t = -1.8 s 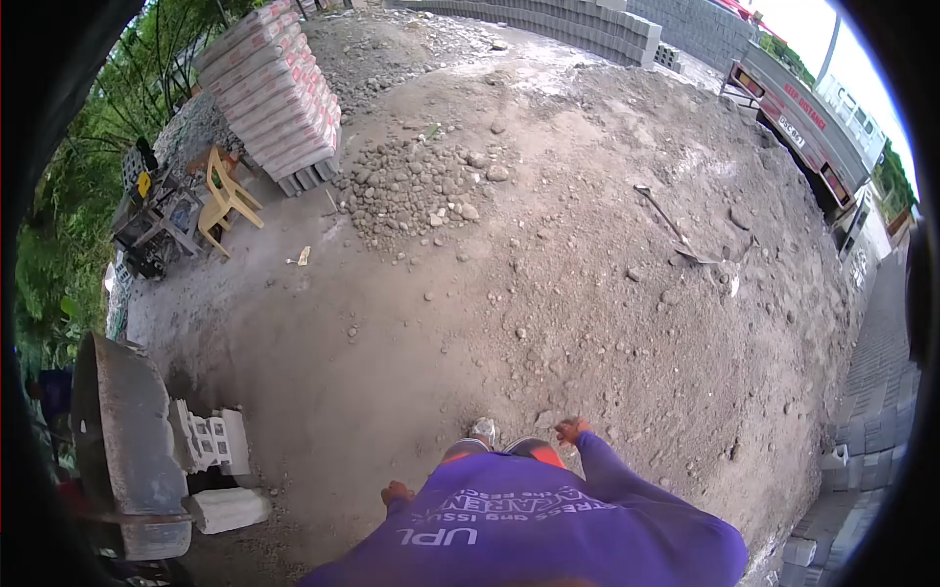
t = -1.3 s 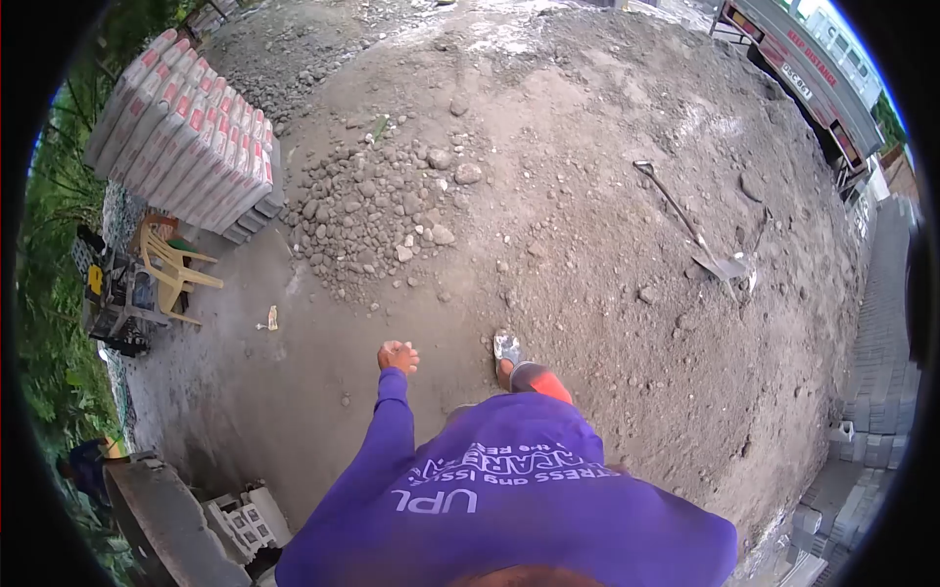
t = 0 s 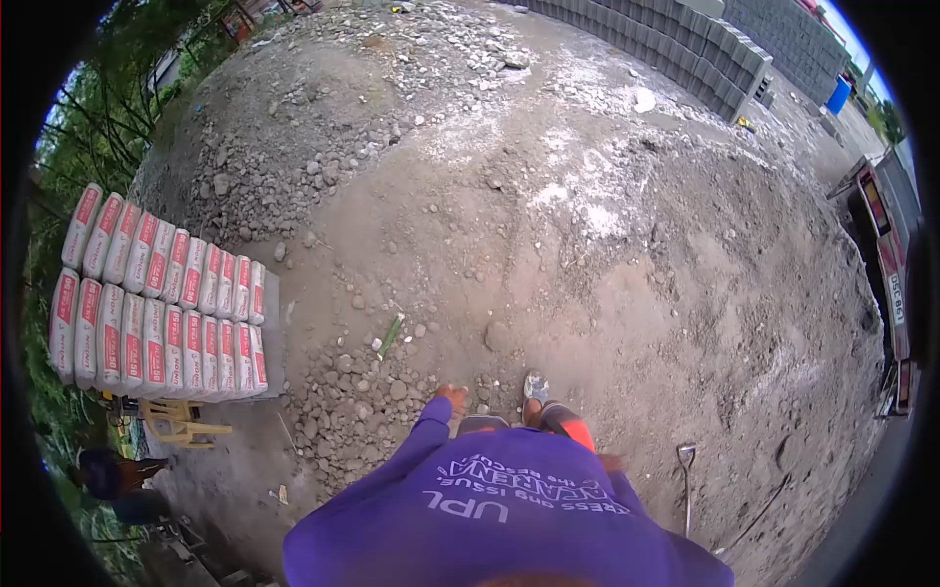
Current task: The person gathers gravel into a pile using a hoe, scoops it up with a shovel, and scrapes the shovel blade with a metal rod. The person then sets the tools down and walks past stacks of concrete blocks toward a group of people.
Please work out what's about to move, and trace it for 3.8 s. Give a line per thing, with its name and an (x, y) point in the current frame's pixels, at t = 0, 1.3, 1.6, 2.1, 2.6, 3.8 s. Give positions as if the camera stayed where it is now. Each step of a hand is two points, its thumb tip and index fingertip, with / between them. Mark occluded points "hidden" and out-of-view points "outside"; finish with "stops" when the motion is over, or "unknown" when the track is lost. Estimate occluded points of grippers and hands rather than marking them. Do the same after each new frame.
left hand: (465, 389)/(467, 394) (583, 48)/(580, 52) (591, 42)/(587, 42) (691, 38)/(690, 39) (751, 73)/(750, 75) (781, 79)/(779, 79)
right hand: (592, 452)/(592, 452) (659, 88)/(656, 94) (686, 68)/(684, 73) (696, 95)/(694, 99) (766, 101)/(763, 104) (822, 110)/(822, 112)

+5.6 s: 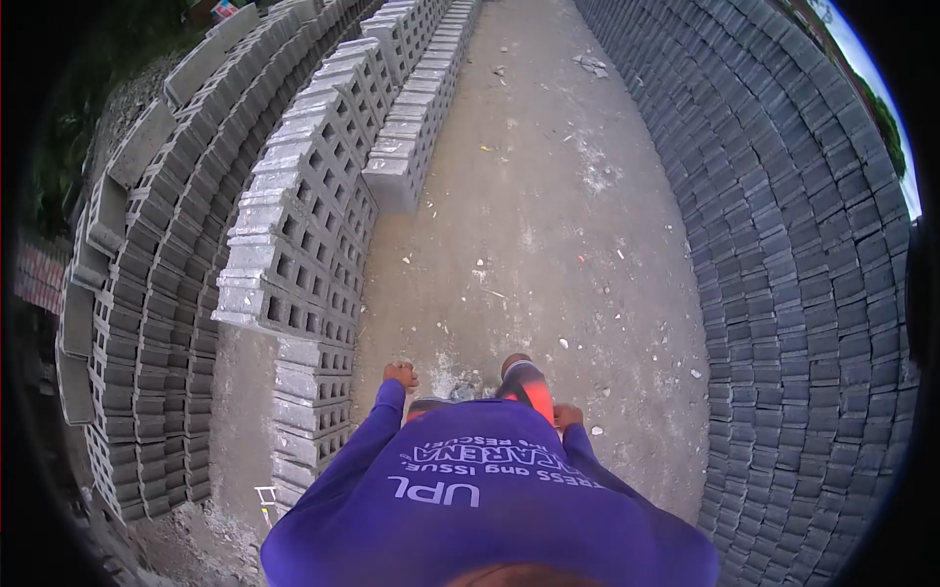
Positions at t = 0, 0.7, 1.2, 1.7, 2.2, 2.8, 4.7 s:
left hand: (411, 367)/(413, 369) (465, 160)/(468, 164) (499, 41)/(498, 44) (516, 16)/(516, 19) (510, 5)/(508, 7) outside outside
right hand: (551, 414)/(552, 409) (578, 101)/(577, 107) (588, 93)/(589, 99) (574, 26)/(574, 30) (562, 2)/(562, 4) outside outside

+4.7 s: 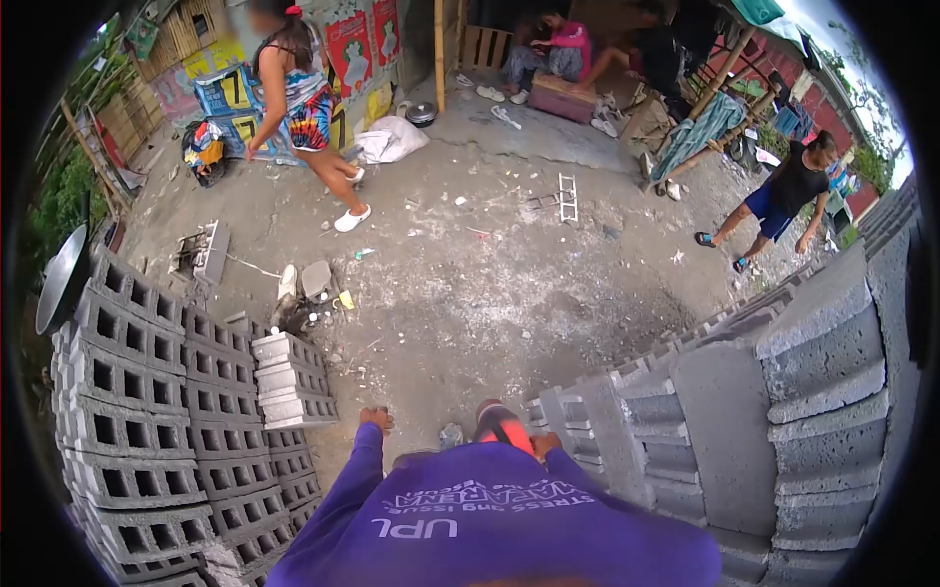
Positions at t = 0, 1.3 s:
left hand: (386, 409)/(390, 411) (413, 116)/(413, 118)
right hand: (527, 444)/(527, 444) (510, 139)/(512, 143)

